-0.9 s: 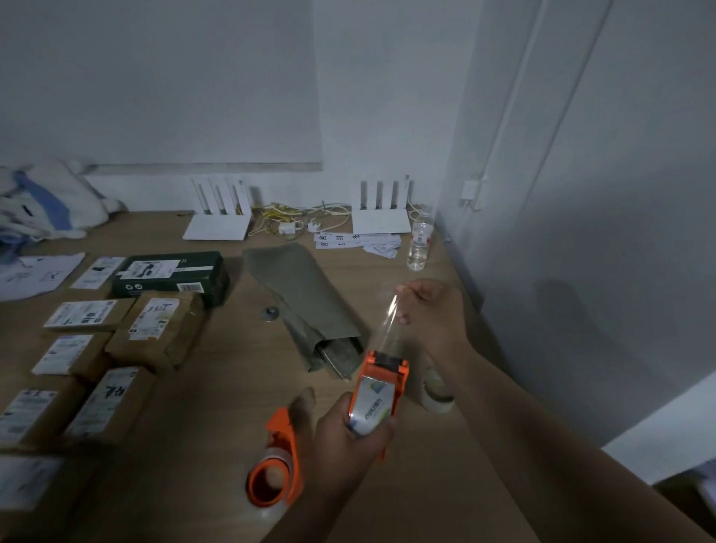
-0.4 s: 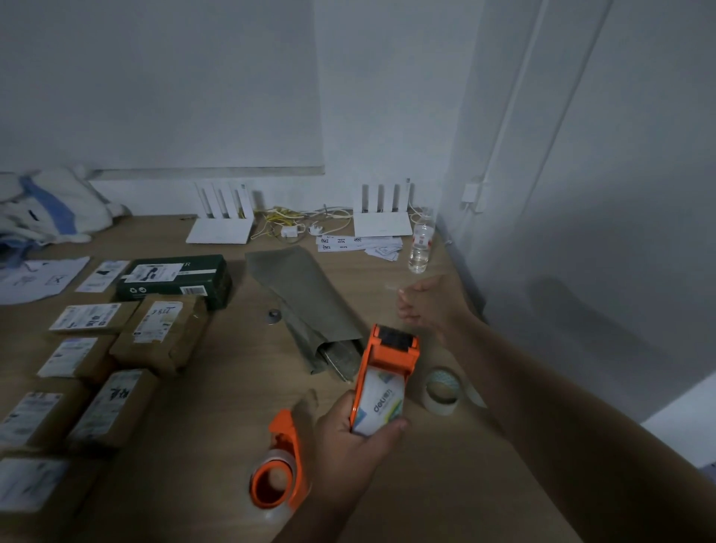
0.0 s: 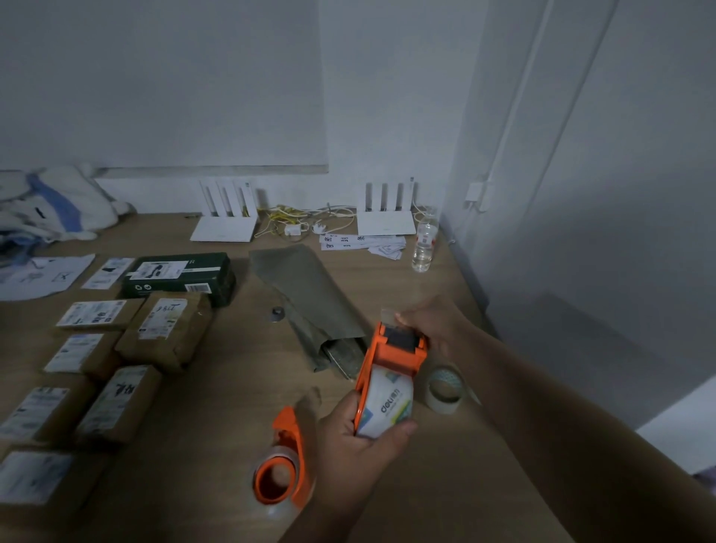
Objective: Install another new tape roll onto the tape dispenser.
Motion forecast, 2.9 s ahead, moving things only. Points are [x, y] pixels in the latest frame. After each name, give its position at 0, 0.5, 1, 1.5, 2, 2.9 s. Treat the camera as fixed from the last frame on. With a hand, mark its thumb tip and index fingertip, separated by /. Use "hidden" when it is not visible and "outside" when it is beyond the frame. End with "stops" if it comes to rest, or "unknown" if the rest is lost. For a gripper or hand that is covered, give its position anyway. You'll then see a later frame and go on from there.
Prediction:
orange tape dispenser with tape roll: [389, 378] [390, 383] [379, 392] [383, 404] [378, 436] [373, 452]
left hand: [410, 428]/[398, 404] [409, 430]/[395, 410] [395, 415]/[384, 401] [373, 407]/[362, 400] [360, 454]/[357, 440] [360, 467]/[362, 452]
right hand: [395, 318]/[404, 322] [415, 315]/[407, 331] [404, 403]/[380, 407] [390, 419]/[384, 408] [385, 435]/[384, 451] [395, 464]/[389, 453]

